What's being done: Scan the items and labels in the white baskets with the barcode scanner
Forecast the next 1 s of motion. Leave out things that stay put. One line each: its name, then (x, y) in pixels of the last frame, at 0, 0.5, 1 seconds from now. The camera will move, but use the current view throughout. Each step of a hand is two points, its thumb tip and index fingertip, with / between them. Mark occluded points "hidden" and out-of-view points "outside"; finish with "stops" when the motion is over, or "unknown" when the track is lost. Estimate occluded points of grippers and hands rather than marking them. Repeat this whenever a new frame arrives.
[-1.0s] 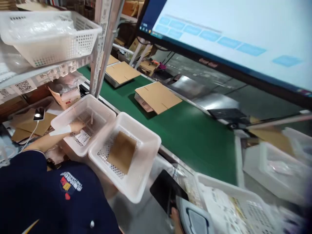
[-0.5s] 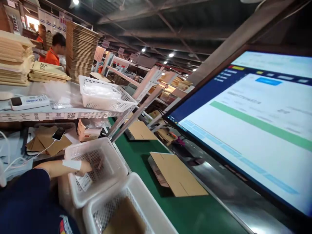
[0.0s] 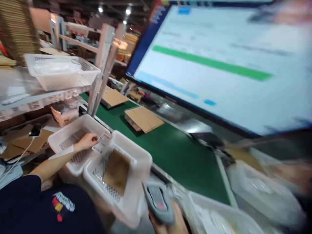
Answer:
grey handheld barcode scanner: (158, 200) (139, 190) (137, 195)
white printed shipping label: (102, 142) (119, 170) (114, 181)
left hand: (96, 142)/(96, 143) (113, 155)/(111, 150) (97, 132)/(96, 135)
right hand: (146, 194)/(149, 190) (139, 201)/(139, 194) (136, 203)/(137, 198)

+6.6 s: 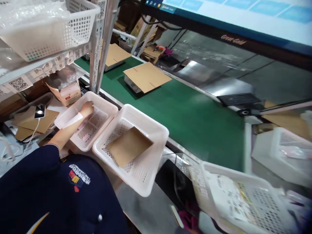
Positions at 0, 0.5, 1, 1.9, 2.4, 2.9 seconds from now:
grey handheld barcode scanner: hidden hidden (203, 197) (164, 182) (129, 151) (175, 186)
white printed shipping label: hidden hidden (90, 112) (132, 159) stops
small pink box: hidden hidden hidden hidden (126, 124) (142, 149)

